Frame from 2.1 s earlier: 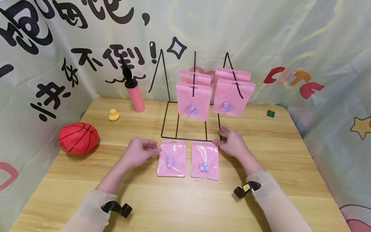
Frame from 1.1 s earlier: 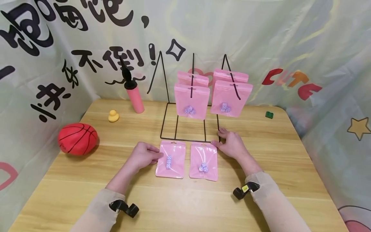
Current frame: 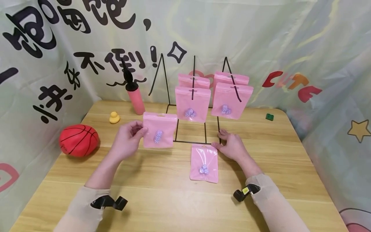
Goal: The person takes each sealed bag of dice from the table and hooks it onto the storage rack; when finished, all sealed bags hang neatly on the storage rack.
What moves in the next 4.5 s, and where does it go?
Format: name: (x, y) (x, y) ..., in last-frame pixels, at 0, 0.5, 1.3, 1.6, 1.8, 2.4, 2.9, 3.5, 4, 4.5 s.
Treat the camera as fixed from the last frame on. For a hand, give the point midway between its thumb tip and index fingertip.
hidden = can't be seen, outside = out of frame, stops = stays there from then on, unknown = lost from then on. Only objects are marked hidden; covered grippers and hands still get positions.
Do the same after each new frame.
pink sealed bag of dice: (159, 131) (150, 117) (152, 109) (154, 104) (155, 100) (157, 91) stops
left hand: (149, 129) (139, 116) (141, 107) (144, 102) (146, 98) (148, 89) (145, 90) (141, 106) (157, 129) (172, 144)

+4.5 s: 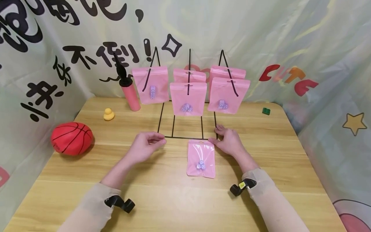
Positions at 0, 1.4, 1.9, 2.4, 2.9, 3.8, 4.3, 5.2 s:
pink sealed bag of dice: (201, 159) (201, 159) (203, 161) (194, 154) (181, 140) (160, 122) (149, 110) (149, 103)
left hand: (168, 141) (195, 153) (194, 153) (185, 149) (174, 140) (145, 122) (135, 111) (135, 101)

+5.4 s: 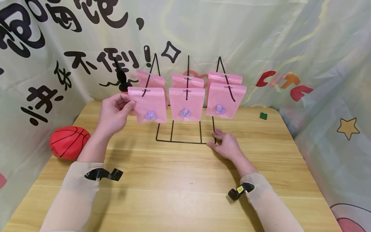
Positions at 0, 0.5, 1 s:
pink sealed bag of dice: (149, 105) (151, 99) (151, 98)

